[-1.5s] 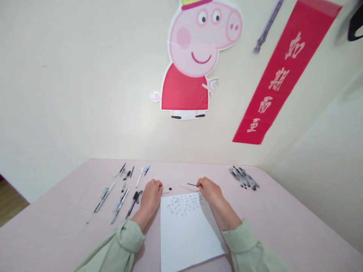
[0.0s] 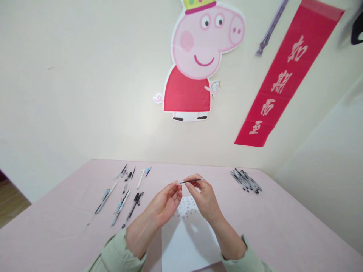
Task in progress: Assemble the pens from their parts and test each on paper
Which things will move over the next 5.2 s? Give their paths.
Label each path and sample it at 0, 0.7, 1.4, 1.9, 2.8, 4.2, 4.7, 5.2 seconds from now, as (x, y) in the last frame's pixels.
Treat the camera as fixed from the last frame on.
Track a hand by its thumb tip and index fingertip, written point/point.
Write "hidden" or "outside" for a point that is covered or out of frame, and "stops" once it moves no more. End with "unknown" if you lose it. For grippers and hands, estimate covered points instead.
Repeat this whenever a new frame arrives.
clear pen barrel: (172, 186) (172, 185) (156, 179) (159, 181) (161, 180) stops
small black pen end plug: (171, 191) (171, 191) (171, 191) (176, 186) (176, 181) stops
left hand: (176, 185)/(176, 183) (175, 184)/(175, 184) (163, 178)/(162, 177) (166, 180)/(166, 179) (168, 180)/(167, 180) (169, 180)/(170, 180) stops
right hand: (187, 184)/(184, 184) (195, 177)/(196, 179) (181, 192)/(176, 189) (178, 188)/(176, 187) (179, 183)/(175, 181) (178, 178)/(178, 187) (176, 176)/(177, 187) (175, 178)/(178, 184)

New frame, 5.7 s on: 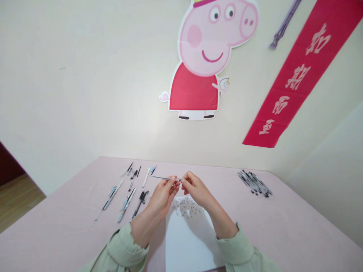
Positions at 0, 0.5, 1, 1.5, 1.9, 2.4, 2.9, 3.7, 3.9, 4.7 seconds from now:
clear pen barrel: (167, 179) (167, 179) (167, 179) (167, 177) (158, 175) (163, 177) (163, 178) (172, 180) (168, 177) (168, 175)
small black pen end plug: (181, 181) (181, 181) (180, 180) (180, 180) (171, 177) (176, 180) (176, 180) (182, 188) (180, 180) (182, 176)
clear pen cap: hidden hidden hidden hidden (173, 194) (174, 190) (171, 185) (177, 190) (174, 185) hidden
left hand: (174, 178)/(175, 179) (176, 179)/(176, 179) (175, 179)/(176, 179) (174, 178)/(175, 178) (166, 176)/(168, 175) (169, 179)/(171, 178) (170, 178)/(172, 177) (178, 180)/(182, 181) (172, 176)/(176, 177) (166, 171)/(169, 173)
right hand: (181, 179)/(183, 184) (181, 177)/(183, 188) (181, 177)/(183, 185) (181, 177)/(183, 186) (178, 188)/(176, 188) (178, 194)/(175, 192) (185, 180)/(183, 178) (189, 175)/(187, 174) (186, 180)/(182, 179) (186, 180)/(186, 177)

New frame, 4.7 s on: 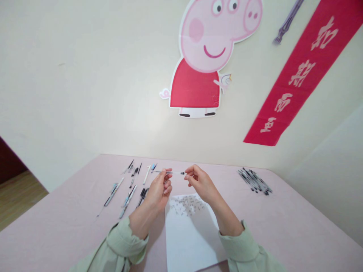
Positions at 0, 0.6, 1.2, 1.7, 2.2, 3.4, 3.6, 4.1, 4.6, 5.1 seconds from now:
clear pen barrel: (168, 172) (171, 173) (184, 169) (207, 158) (203, 163) (218, 202) (215, 207) (216, 213) stops
small black pen end plug: (183, 173) (185, 174) (197, 173) (221, 163) (220, 163) (233, 203) (229, 210) (229, 215) (227, 209) (226, 210)
left hand: (167, 168)/(170, 170) (168, 170)/(172, 171) (170, 174)/(176, 176) (178, 194)/(174, 183) (176, 185)/(174, 181) outside/(203, 251) (182, 257)/(193, 253) (178, 242)/(186, 241) stops
right hand: (187, 177)/(186, 175) (186, 176)/(187, 178) (186, 169)/(183, 169) (217, 157)/(207, 155) (217, 158)/(207, 161) (210, 198)/(210, 203) (209, 202)/(204, 205) (204, 210)/(204, 213) (206, 211)/(207, 215) (206, 211)/(207, 215)

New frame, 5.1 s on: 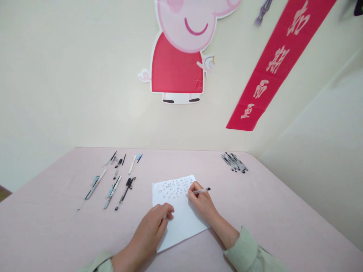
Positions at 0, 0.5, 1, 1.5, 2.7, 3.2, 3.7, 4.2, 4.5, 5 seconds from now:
clear pen barrel: (199, 191) (199, 191) (198, 192) (198, 192) (205, 188) (199, 192) stops
left hand: (163, 221)/(173, 217) (166, 217)/(173, 216) (171, 214)/(175, 214) (172, 214)/(175, 218) (169, 208)/(170, 213) stops
right hand: (191, 192)/(192, 195) (190, 192)/(191, 196) (190, 192)/(190, 195) (190, 192)/(191, 196) (198, 184)/(195, 189) (189, 192)/(189, 195) stops

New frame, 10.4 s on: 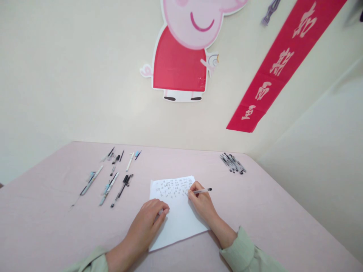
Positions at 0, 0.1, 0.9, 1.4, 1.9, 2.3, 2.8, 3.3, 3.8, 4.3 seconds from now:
clear pen barrel: (200, 191) (200, 191) (204, 190) (202, 190) (203, 190) (190, 197) (187, 194) (182, 196) stops
small black pen end plug: (210, 190) (210, 189) (216, 189) (212, 191) (213, 191) (205, 198) (203, 195) (199, 194) stops
clear pen cap: (161, 212) (161, 212) (160, 212) (160, 212) (161, 211) (159, 206) (156, 200) (159, 197) (161, 198) (165, 199)
left hand: (167, 209)/(169, 215) (167, 210)/(169, 215) (167, 209)/(169, 215) (167, 211)/(169, 215) (168, 211)/(169, 215) (164, 205)/(168, 210) (161, 199)/(160, 200) (158, 196)/(164, 194) (159, 194)/(166, 195) (164, 197)/(169, 199)
right hand: (191, 192)/(193, 196) (191, 192)/(192, 196) (194, 190)/(195, 193) (192, 190)/(193, 191) (192, 188)/(192, 191) (182, 192)/(180, 194) (189, 187)/(182, 193) (184, 191)/(185, 196) (185, 191)/(185, 196) (183, 194)/(181, 196)

